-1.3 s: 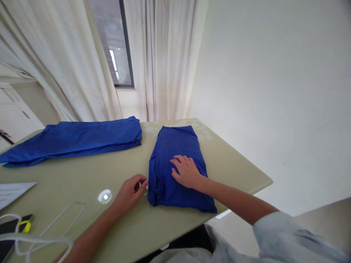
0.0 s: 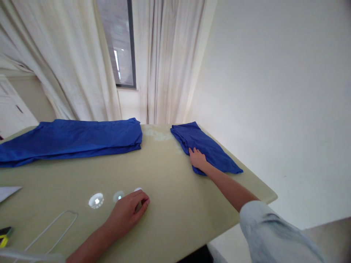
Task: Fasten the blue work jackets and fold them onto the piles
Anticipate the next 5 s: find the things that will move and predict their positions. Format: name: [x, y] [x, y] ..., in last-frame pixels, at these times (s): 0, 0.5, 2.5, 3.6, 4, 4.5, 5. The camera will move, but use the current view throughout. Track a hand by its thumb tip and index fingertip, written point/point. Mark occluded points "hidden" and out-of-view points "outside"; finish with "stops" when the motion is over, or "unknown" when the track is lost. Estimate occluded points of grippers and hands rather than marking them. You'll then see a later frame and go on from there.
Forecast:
blue work jacket with reflective stripes: [77, 137] [77, 137] [163, 217] [159, 204] [147, 211] [164, 214] [167, 231]
pile of blue work clothes: [77, 153] [77, 153] [77, 153] [82, 135] [69, 140] stops
right hand: [193, 155]/[190, 148] [178, 145]/[177, 138] [216, 189]/[216, 174] [210, 186]/[213, 174] [204, 171]/[205, 162] [249, 181]/[237, 181] unknown

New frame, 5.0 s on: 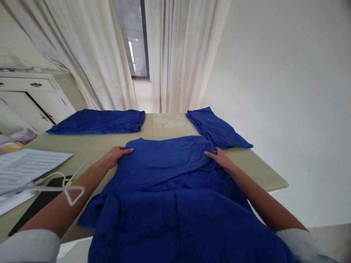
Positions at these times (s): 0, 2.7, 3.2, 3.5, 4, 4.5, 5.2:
blue work jacket with reflective stripes: [173, 197] [167, 171] [167, 169] [165, 165] [165, 163] [167, 166] [169, 168]
left hand: [138, 149]/[134, 150] [126, 132]/[125, 128] [129, 133]/[128, 133] [154, 131]/[152, 129] [152, 119]/[154, 117] [157, 144]/[159, 139] [163, 142]/[168, 142]

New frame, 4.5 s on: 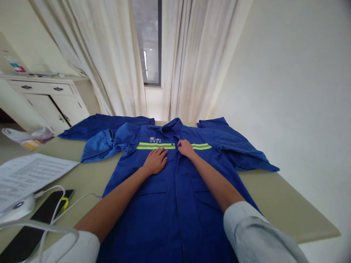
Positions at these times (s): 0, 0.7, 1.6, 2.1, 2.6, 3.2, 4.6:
left hand: [166, 158]/[168, 151] [172, 156]/[178, 156] [175, 158]/[176, 157] [176, 159]/[177, 160] [175, 159]/[176, 158] [177, 160]/[175, 164] [174, 158]/[177, 159]
right hand: [180, 146]/[177, 146] [172, 162]/[177, 158] [177, 158]/[177, 158] stops

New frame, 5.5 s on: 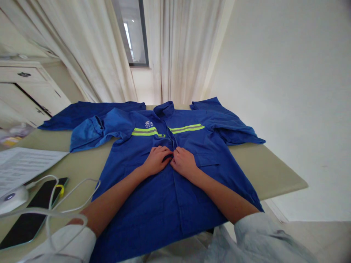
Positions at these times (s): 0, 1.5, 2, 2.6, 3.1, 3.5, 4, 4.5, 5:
left hand: [169, 158]/[173, 156] [169, 156]/[171, 160] [170, 157]/[170, 160] [171, 159]/[170, 161] [170, 160]/[170, 162] [174, 163]/[171, 165] [173, 186]/[175, 182] [174, 180]/[175, 181] [176, 180]/[172, 182]
right hand: [173, 158]/[173, 156] [175, 157]/[173, 158] [175, 160]/[173, 161] [175, 156]/[176, 157] [174, 158]/[175, 159] [173, 158]/[174, 160] [173, 198]/[174, 193] [177, 185]/[180, 185] [180, 180]/[180, 181]

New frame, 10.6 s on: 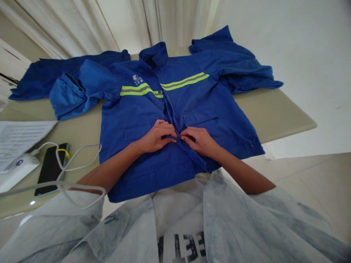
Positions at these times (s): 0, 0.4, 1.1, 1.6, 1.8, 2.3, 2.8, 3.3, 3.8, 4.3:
left hand: [177, 141]/[176, 141] [178, 140]/[175, 139] [178, 140]/[176, 139] [176, 139]/[175, 142] [177, 141]/[175, 142] [176, 143]/[176, 141] [176, 143]/[175, 144] [161, 124]/[169, 129] [157, 104]/[156, 95] [154, 89]/[146, 85]
right hand: [182, 138]/[180, 140] [183, 140]/[183, 140] [184, 140]/[182, 140] [182, 141]/[182, 142] [182, 141]/[182, 142] [182, 140]/[182, 140] [181, 141]/[182, 141] [194, 132]/[199, 136] [182, 122]/[177, 106] [167, 100]/[168, 88]

